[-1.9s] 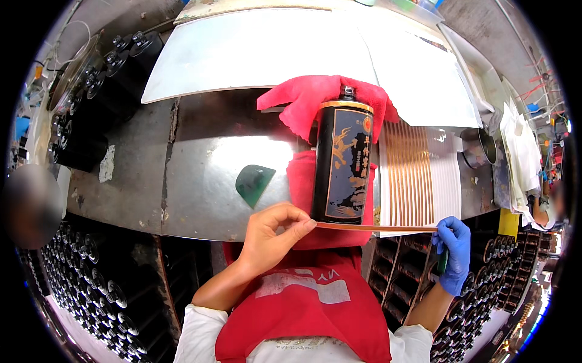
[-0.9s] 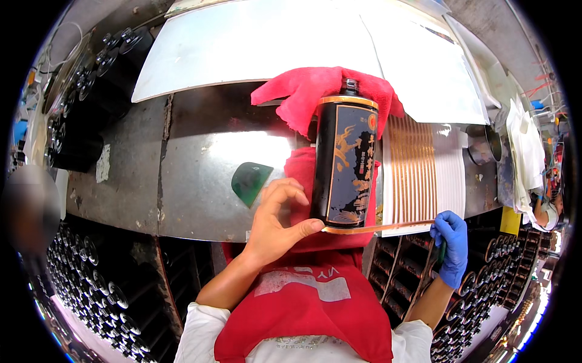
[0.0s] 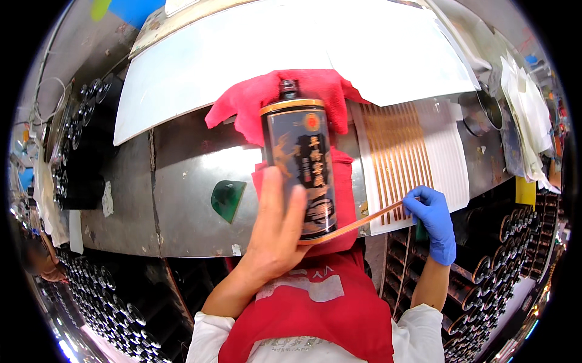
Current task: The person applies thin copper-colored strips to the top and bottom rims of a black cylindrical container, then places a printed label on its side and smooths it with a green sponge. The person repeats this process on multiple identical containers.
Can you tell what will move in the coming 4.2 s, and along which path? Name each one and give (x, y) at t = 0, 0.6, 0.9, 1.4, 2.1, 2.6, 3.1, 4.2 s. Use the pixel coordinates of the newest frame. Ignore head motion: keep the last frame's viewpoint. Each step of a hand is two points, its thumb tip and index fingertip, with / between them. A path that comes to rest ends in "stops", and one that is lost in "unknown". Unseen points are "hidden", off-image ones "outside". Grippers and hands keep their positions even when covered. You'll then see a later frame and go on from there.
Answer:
black bottle with gold printed label: (299, 166) (290, 165) (287, 169) (290, 169) stops
thin copper strip: (344, 230) (312, 238) (286, 243) (287, 243) (302, 243) stops
green squeegee: (421, 231) (390, 240) (368, 259) (354, 260) (364, 253) (374, 223) (367, 231) (363, 232)
left hand: (314, 229)/(298, 184) (321, 230)/(315, 191) (304, 243)/(252, 186) (314, 234)/(265, 172) (314, 236)/(271, 182) (310, 234)/(271, 176) stops
right hand: (405, 200)/(405, 202) (367, 214)/(368, 213) (341, 235)/(341, 232) (326, 236)/(327, 234) (336, 227)/(341, 226) (379, 208)/(370, 192) (369, 228)/(368, 201) (363, 228)/(362, 205)

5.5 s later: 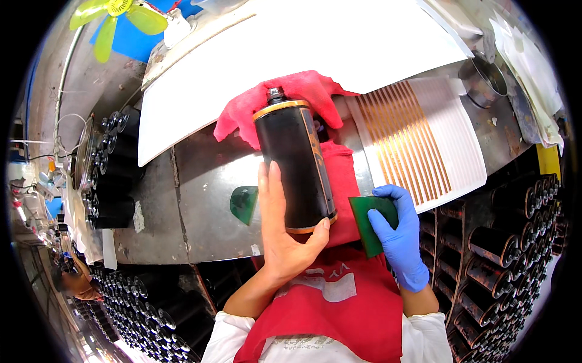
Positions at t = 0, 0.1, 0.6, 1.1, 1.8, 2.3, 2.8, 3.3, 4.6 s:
thin copper strip: (307, 230) (309, 229) (321, 225) (304, 232) (306, 229) (323, 220) (312, 227) hidden (307, 230)
green squeegee: (373, 222) (367, 224) (359, 232) (359, 228) (328, 243) (336, 241) (331, 241) (324, 241) (391, 203)
left hand: (319, 222)/(272, 167) (325, 226)/(271, 166) (321, 229)/(304, 170) (307, 230)/(252, 180) (312, 224)/(258, 165) (313, 224)/(299, 173) (302, 219)/(280, 178) (319, 226)/(277, 175) outside
right hand: (370, 215)/(378, 193) (365, 218)/(372, 195) (356, 226)/(361, 208) (357, 220)/(362, 202) (334, 239)/(338, 218) (342, 237)/(347, 216) (333, 238)/(340, 217) (330, 238)/(334, 218) (403, 168)/(399, 165)

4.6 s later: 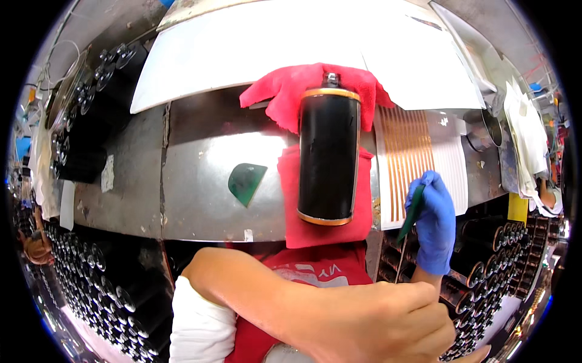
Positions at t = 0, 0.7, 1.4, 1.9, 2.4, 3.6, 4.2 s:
black bottle with gold printed label: (328, 154) (327, 153) (478, 245) hidden hidden hidden hidden
thin copper strip: (325, 221) (306, 209) (465, 251) hidden hidden hidden hidden
green squeegee: (412, 211) (340, 93) (485, 271) (474, 253) hidden (442, 127) (552, 144)
translucent white cover sheet: (420, 59) (420, 59) (420, 59) (420, 59) (420, 59) (422, 52) (539, 95)
left hand: (437, 346)/(469, 347) (300, 243)/(307, 222) (240, 199)/(253, 175) (244, 193)/(250, 167) (105, 73)/(92, 68) (360, 100)/(346, 92) (336, 103)/(337, 81)
right hand: (431, 185)/(425, 181) (337, 80)/(342, 78) (503, 250)/(500, 256) (492, 237)/(492, 244) (489, 202)/(491, 206) (425, 89)/(422, 91) unknown

